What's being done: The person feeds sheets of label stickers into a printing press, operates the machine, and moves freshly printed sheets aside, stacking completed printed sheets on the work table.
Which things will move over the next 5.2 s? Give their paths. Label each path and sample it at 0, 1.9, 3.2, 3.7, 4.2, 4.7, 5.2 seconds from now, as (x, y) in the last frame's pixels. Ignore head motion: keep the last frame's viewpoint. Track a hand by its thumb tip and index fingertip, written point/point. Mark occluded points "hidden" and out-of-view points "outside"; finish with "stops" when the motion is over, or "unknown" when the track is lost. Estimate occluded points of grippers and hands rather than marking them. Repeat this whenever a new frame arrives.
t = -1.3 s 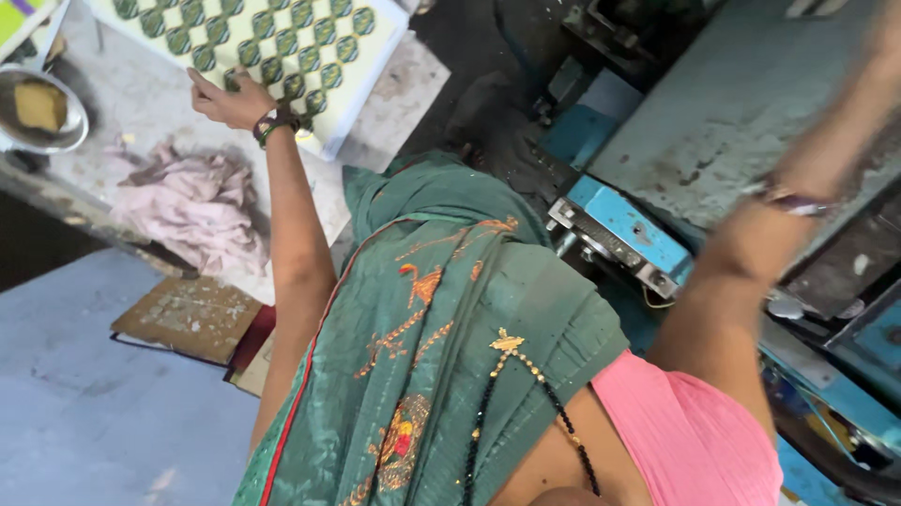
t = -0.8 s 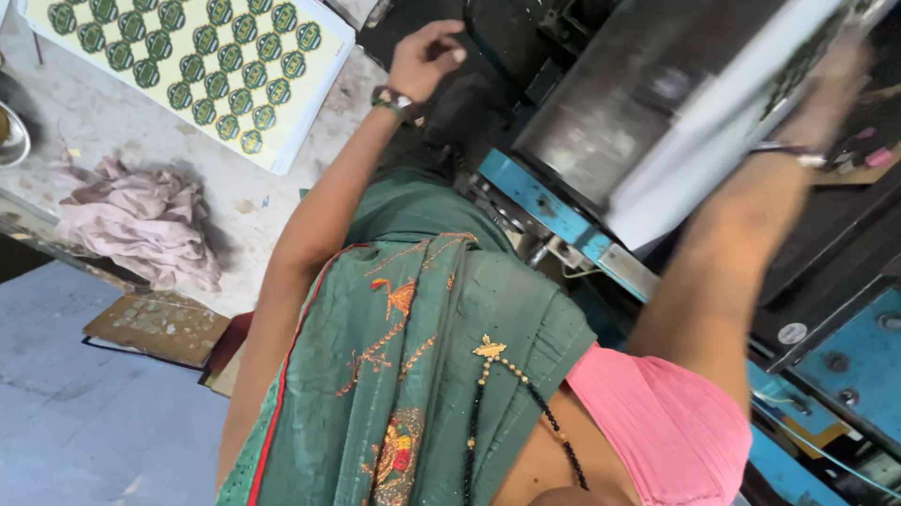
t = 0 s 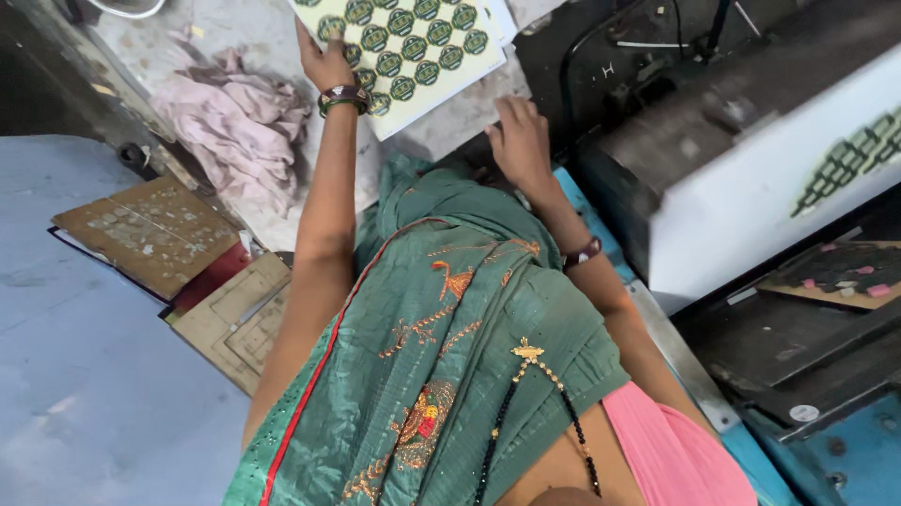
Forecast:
yellow sheet of green labels: (852, 162) (484, 43) outside outside hidden hidden hidden
yellow sheet of green labels: hidden (887, 103) hidden (752, 164) (416, 50) (385, 28) outside
yellow sheet of green labels: hidden hidden hidden hidden (821, 141) (830, 168) (839, 191)
left hand: (334, 12)/outside outside (515, 41)/(519, 4) (614, 79)/(618, 42) outside outside outside
right hand: (492, 129)/(500, 97) (548, 198)/(508, 150) unknown

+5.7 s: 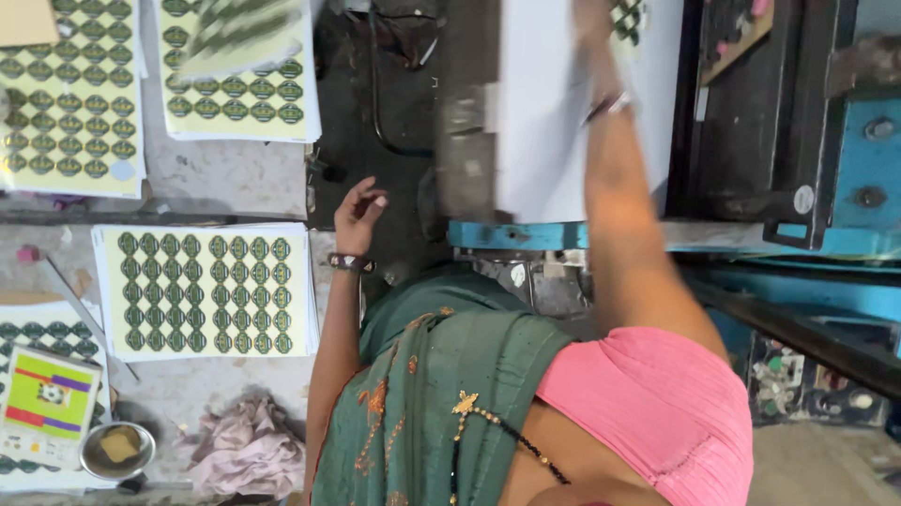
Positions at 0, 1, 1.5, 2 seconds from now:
yellow sheet of green labels: (624, 20) (223, 291) (217, 308) (217, 308)
left hand: (383, 197)/(373, 174) (241, 308)/(202, 341) (241, 298)/(200, 313) (351, 222)/(332, 203)
right hand: (541, 10)/(561, 4) (381, 254)/(364, 225) unknown

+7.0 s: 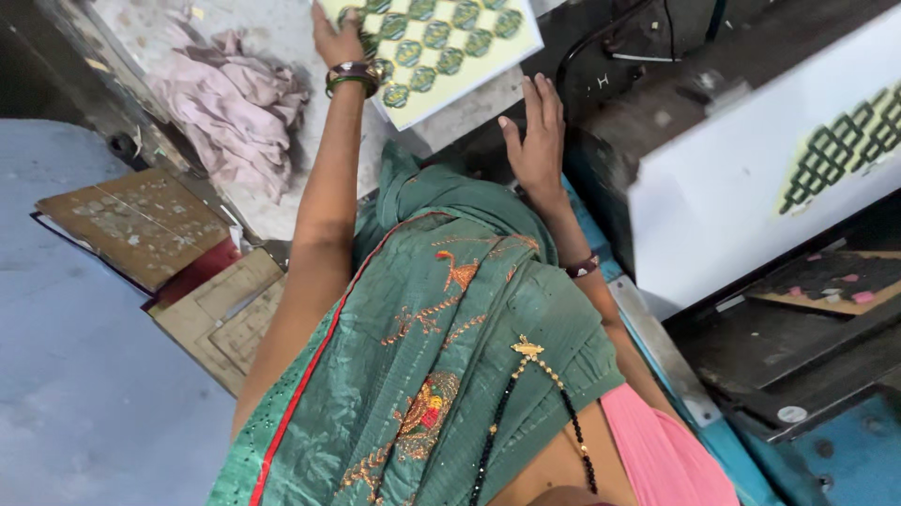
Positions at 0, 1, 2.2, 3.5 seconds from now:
yellow sheet of green labels: (434, 39) outside hidden hidden
yellow sheet of green labels: (845, 148) hidden (400, 40) outside
left hand: outside outside (342, 1)/outside (524, 84)/(530, 52)

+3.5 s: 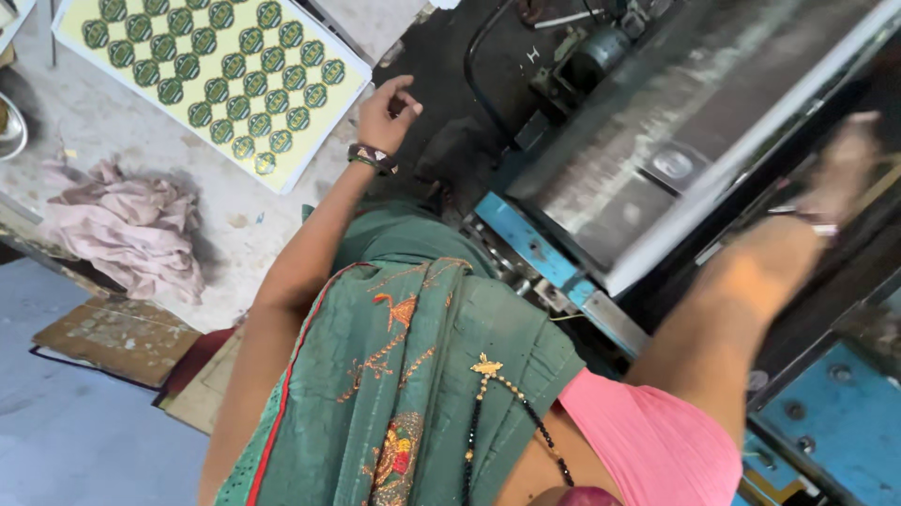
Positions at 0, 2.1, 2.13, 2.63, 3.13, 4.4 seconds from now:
yellow sheet of green labels: hidden (232, 115) (230, 116) (229, 108) (203, 53) (203, 53)
left hand: (418, 104)/(412, 72) (224, 101)/(224, 111) (223, 101)/(224, 110) (227, 103)/(222, 107) (232, 108)/(225, 106) (362, 126)/(364, 121)
right hand: (840, 117)/(867, 105) (354, 68)/(349, 33) (353, 67)/(348, 32) (347, 131)/(348, 131) (352, 135)/(347, 136) (671, 138)/(664, 146)

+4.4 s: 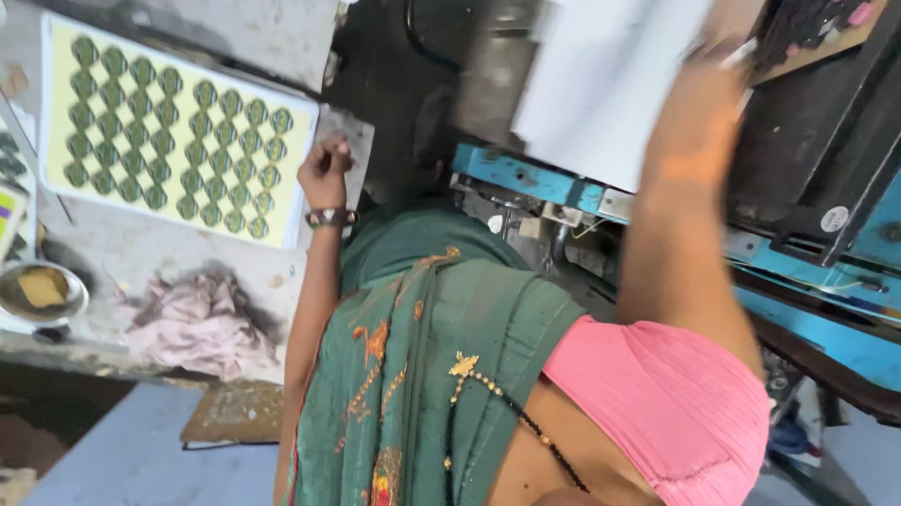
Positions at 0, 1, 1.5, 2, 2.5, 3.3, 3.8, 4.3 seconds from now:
yellow sheet of green labels: hidden hidden hidden hidden (370, 75) (215, 163) (177, 139) (177, 139)
yellow sheet of green labels: hidden hidden hidden hidden outside hidden hidden (669, 7)
left hand: (343, 143)/(342, 137) (325, 135)/(321, 125) (339, 133)/(337, 125) (372, 129)/(367, 116) (322, 83)/(292, 64) (190, 176)/(141, 195) (214, 143)/(179, 130) (427, 82)/(414, 51)
right hand: (643, 0)/(639, 12) (432, 148)/(427, 140) unknown

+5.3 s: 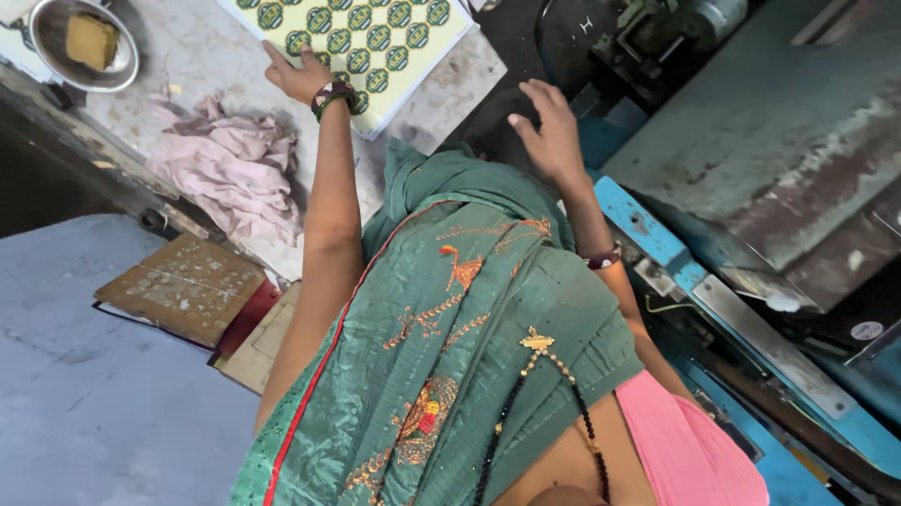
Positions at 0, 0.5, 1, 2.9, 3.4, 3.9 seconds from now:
yellow sheet of green labels: (352, 35) outside outside hidden hidden hidden
yellow sheet of green labels: hidden hidden hidden hidden (649, 53) (360, 44)
left hand: (298, 33)/(244, 24) (335, 6)/outside (554, 65)/(559, 17) (523, 60)/(532, 36) (566, 37)/outside (300, 25)/(253, 7)

